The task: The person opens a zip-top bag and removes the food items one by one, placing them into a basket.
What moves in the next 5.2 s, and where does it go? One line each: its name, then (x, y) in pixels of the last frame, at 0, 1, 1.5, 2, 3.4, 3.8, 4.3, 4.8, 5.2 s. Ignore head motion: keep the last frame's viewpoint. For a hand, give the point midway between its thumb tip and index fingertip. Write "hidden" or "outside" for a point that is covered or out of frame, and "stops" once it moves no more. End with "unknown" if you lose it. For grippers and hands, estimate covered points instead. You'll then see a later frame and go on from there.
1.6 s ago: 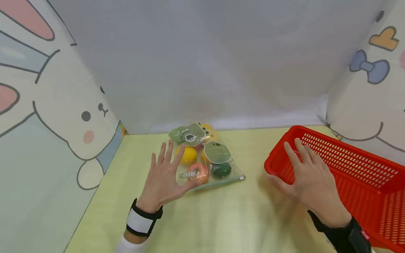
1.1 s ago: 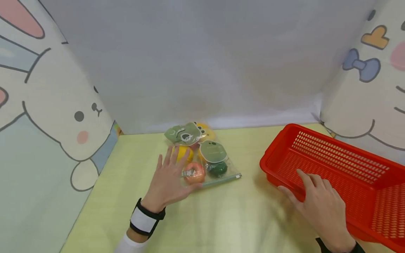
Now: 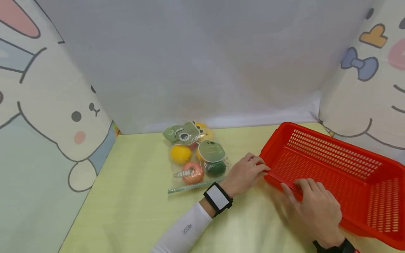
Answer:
red plastic basket: (335, 177) (295, 146) stops
pinkish-red apple: (192, 174) (192, 174) (192, 174) (192, 174) (190, 161) (187, 158) (186, 173) (191, 177) (194, 181)
green lime: (216, 169) (216, 169) (216, 169) (216, 169) (215, 159) (223, 152) (220, 163) (218, 166) (221, 167)
yellow lemon: (201, 155) (201, 155) (201, 155) (201, 155) (204, 158) (207, 159) (208, 171) (209, 175) (208, 175)
yellow lemon: (181, 155) (181, 155) (181, 155) (181, 155) (177, 158) (177, 168) (179, 182) hidden hidden
left hand: (270, 171) (266, 175) (252, 175) (199, 182) (171, 173) (168, 160) (176, 166) (210, 167) (207, 167)
right hand: (293, 185) (287, 175) (282, 171) (231, 181) (225, 168) (234, 151) (226, 156) (221, 159) (233, 159)

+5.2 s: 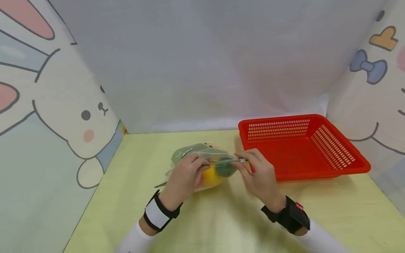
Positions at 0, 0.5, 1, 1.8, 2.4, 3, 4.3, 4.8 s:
clear printed zip-top bag: (202, 164) (203, 166) (202, 166) (201, 167) (205, 168) (206, 169) (211, 170) (213, 172)
pinkish-red apple: (199, 181) hidden hidden hidden (196, 195) (192, 188) (206, 190) (214, 193)
green lime: (225, 167) (224, 171) (228, 175) (227, 175) (227, 171) (232, 167) (237, 164) (236, 163)
yellow lemon: (213, 176) (210, 178) (212, 180) (215, 184) (214, 178) (215, 176) (222, 173) (223, 174)
left hand: (212, 167) (212, 166) (233, 167) (230, 169) (217, 174) (195, 180) (195, 194) (219, 177)
right hand: (238, 160) (242, 163) (240, 165) (243, 165) (247, 161) (252, 156) (259, 150) (257, 152)

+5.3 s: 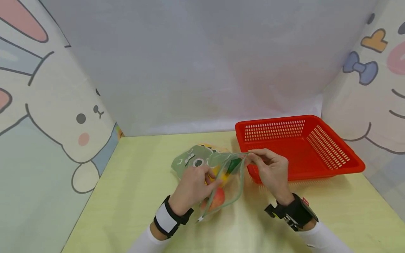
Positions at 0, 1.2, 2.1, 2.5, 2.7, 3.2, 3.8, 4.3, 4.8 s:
pinkish-red apple: (214, 197) (212, 193) (203, 196) (205, 188) (216, 189) (250, 151) (254, 137) (253, 144) (254, 144)
green lime: (234, 166) (226, 175) stops
yellow lemon: (220, 176) (209, 176) stops
left hand: (221, 182) (208, 158) (207, 157) stops
right hand: (252, 154) (245, 166) (204, 192) (204, 189) (214, 194) (249, 156) (253, 140) (252, 145) (246, 135)

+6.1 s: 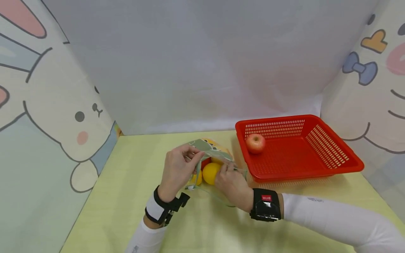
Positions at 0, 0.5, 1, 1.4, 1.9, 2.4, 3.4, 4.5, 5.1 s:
green lime: hidden (223, 183) (258, 146) (271, 135) (267, 141) (272, 144) hidden (272, 144) (272, 144)
right hand: (229, 168) (225, 185) (256, 151) (271, 139) (271, 145) (271, 143) (238, 147) (213, 182) (214, 182)

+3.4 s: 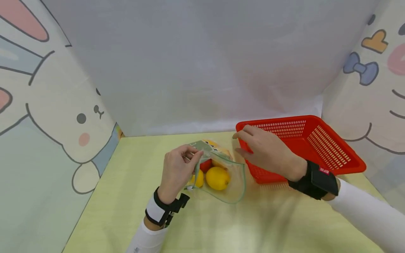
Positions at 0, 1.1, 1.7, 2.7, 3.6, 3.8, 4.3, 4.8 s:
yellow lemon: (218, 179) (218, 174) (217, 174) (262, 150) (288, 139) (287, 139) (289, 141) hidden
right hand: (238, 148) (214, 183) (215, 183) (260, 155) (284, 139) (283, 139) (285, 138) (262, 134)

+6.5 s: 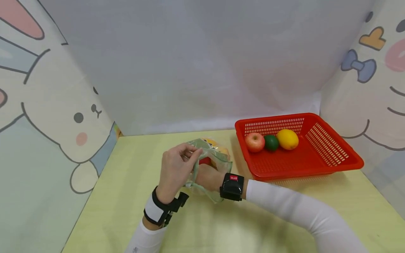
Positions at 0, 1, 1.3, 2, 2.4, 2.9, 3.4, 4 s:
yellow lemon: hidden (228, 179) (250, 173) (298, 131) (305, 131) (301, 135) (303, 136) hidden
right hand: (198, 178) (229, 182) (248, 178) (297, 134) (306, 132) (301, 136) (304, 136) (276, 130)

